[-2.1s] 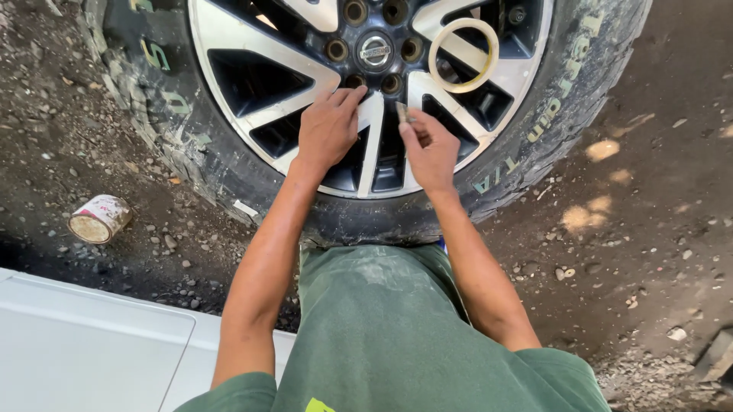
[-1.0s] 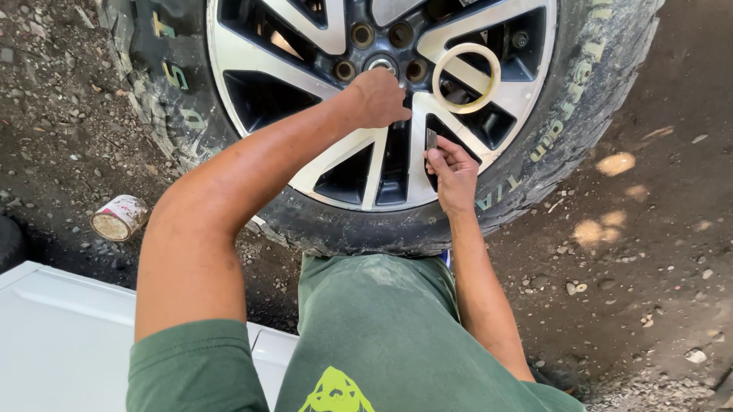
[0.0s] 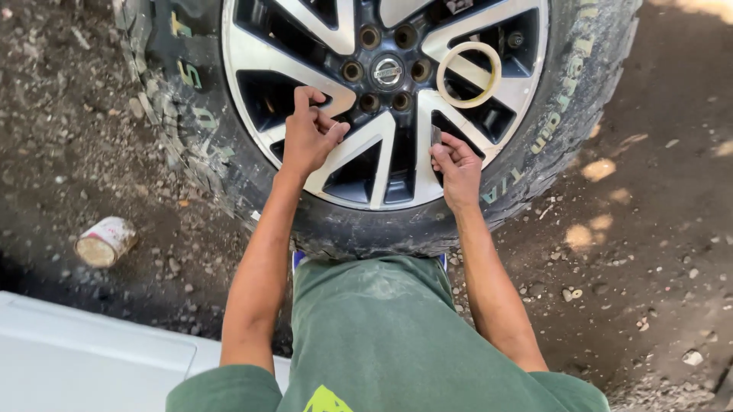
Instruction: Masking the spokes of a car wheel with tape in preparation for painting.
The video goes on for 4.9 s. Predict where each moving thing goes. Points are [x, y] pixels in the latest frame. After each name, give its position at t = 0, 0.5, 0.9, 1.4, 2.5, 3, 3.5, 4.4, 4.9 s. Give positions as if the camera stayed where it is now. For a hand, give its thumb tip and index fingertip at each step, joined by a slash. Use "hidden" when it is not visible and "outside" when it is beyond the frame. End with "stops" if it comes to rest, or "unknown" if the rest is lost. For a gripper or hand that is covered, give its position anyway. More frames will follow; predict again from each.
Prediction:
small metal cutter blade: [435, 136] [415, 204] [414, 203] [381, 170] [371, 136] [372, 134] [371, 134] [365, 139] [362, 140]
left hand: [346, 124]/[323, 106] [386, 136]/[369, 120] [365, 129]/[359, 116] [318, 113]/[320, 98] [334, 112]/[347, 107] stops
right hand: [437, 147]/[439, 136] [409, 215]/[418, 205] [410, 212]/[419, 203] [372, 179]/[386, 172] [363, 145]/[375, 140] [364, 143]/[377, 139] [363, 143]/[373, 138] [359, 145]/[369, 139] [356, 148]/[365, 142]

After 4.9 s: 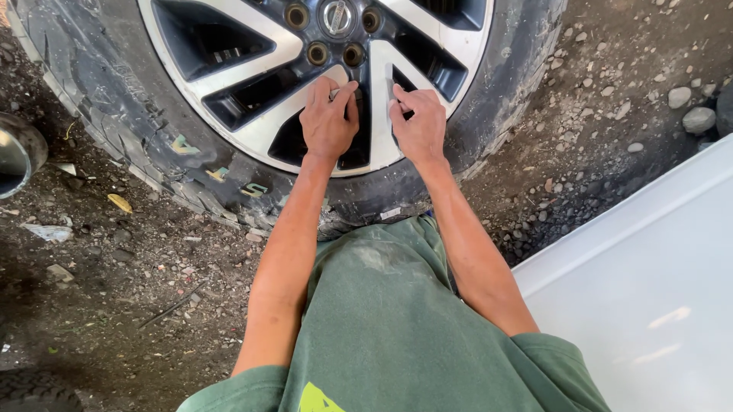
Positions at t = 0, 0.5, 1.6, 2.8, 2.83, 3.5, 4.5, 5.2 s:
small metal cutter blade: [391, 90] [390, 95] [391, 108] [391, 118] [392, 118] [392, 124] [393, 132] [397, 138]
right hand: [394, 101]/[394, 88] [393, 107]/[393, 95] [394, 120]/[395, 108] [394, 130]/[395, 117] [394, 130]/[395, 117] [394, 136]/[395, 124] [397, 145]/[397, 132] [402, 149]/[402, 137]

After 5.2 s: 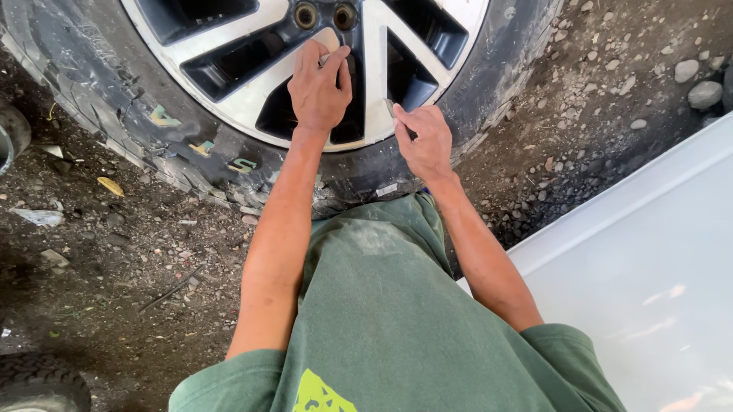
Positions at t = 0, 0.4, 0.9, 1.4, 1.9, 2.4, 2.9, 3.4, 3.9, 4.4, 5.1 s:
small metal cutter blade: [391, 108] [391, 111] [394, 114] [401, 114] [405, 90] [409, 63] [414, 32] [404, 32] [403, 32] [407, 34] [412, 31]
left hand: [344, 61]/[346, 48] [344, 60]/[346, 49] [344, 60]/[346, 48] [375, 106]/[361, 82] [347, 142]/[342, 147] [373, 134]/[369, 132] [420, 79]/[412, 69] [404, 90]/[405, 75] [405, 91]/[409, 77] [406, 90]/[409, 75] [407, 73]/[408, 63]
right hand: [396, 120]/[396, 107] [398, 122]/[396, 110] [399, 126]/[397, 115] [410, 130]/[412, 117] [386, 104]/[386, 97] [405, 101]/[404, 94] [424, 27]/[417, 18] [412, 29]/[405, 23] [414, 24]/[402, 29] [414, 33]/[408, 30] [420, 33]/[414, 27]

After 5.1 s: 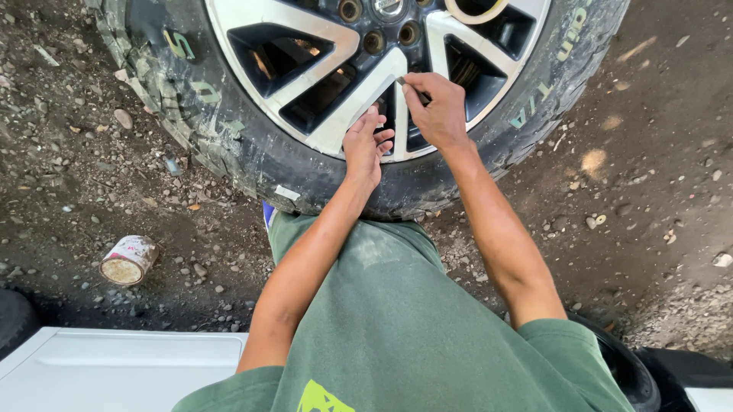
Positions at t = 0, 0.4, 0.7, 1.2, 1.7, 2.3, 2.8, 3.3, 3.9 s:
small metal cutter blade: [401, 80] [435, 97] [441, 97] [456, 115] [413, 134] [360, 156] [365, 181] [385, 158] hidden
long strip of masking tape: [365, 102] [371, 105] [373, 103] [371, 117] [411, 158] [385, 170] [392, 206] [425, 149] [404, 148]
left hand: [373, 111]/[378, 108] [385, 90]/[393, 100] [384, 93]/[389, 98] [389, 110]/[396, 109] [426, 160]/[428, 174] [361, 166]/[362, 152] [374, 202]/[383, 186] [401, 163]/[397, 160] [398, 158]/[396, 155]
right hand: [405, 88]/[405, 79] [440, 104]/[443, 97] [445, 103]/[448, 96] [459, 109]/[462, 101] [473, 157]/[450, 152] [394, 187]/[391, 189] [394, 205]/[397, 201] [435, 141]/[442, 136] [408, 122]/[416, 112]

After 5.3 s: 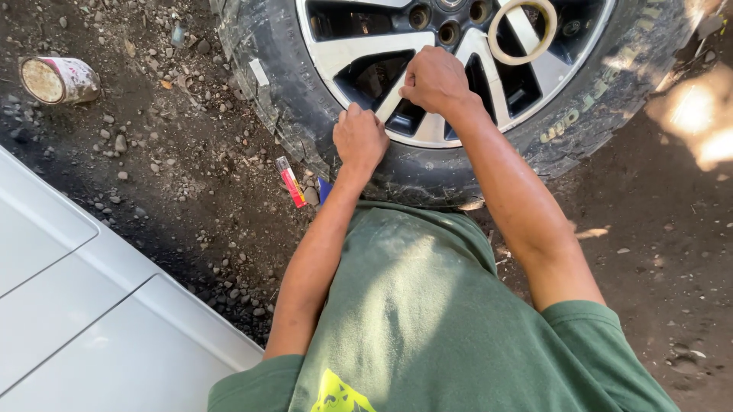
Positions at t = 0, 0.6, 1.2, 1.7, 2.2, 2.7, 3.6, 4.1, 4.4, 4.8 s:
right hand: [405, 91]/[415, 88] [405, 91]/[415, 87] [404, 84]/[416, 81] [415, 75]/[417, 74] [413, 77]/[417, 77] [414, 77]/[418, 80] [418, 78]/[421, 75] [410, 89]/[420, 80] [407, 96]/[421, 81] [402, 109]/[422, 80]

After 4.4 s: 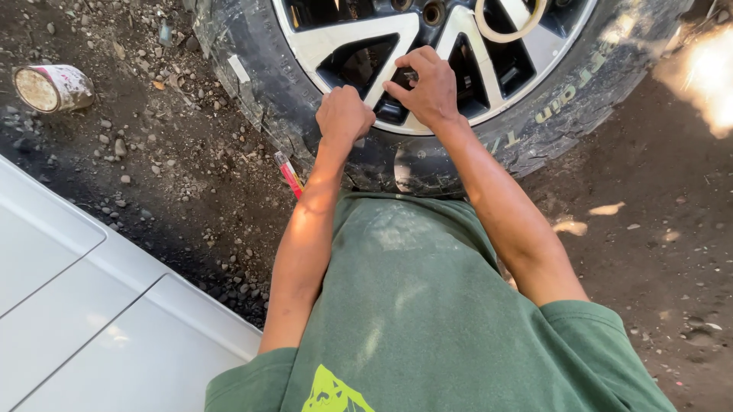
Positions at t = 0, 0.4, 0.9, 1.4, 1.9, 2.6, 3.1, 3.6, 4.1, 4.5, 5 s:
small scrap of masking tape: hidden hidden hidden hidden [291, 148] hidden hidden hidden [348, 124] [340, 138] [306, 166]
left hand: [365, 109]/[356, 105] [366, 108]/[354, 102] [372, 105]/[354, 97] [353, 117]/[324, 115] [309, 139]/[301, 134] [352, 146]/[339, 127] [395, 109]/[371, 68] [363, 133]/[349, 113] [306, 136]/[329, 111] [338, 145]/[332, 121] [303, 162]/[309, 166]
right hand: [385, 84]/[398, 66] [382, 98]/[399, 65] [380, 100]/[397, 66] [377, 101]/[396, 66] [368, 100]/[395, 57] [392, 54]/[419, 27] [427, 80]/[440, 54] [435, 110]/[440, 99] [358, 133]/[354, 124] [353, 135]/[354, 141] [424, 101]/[427, 91]

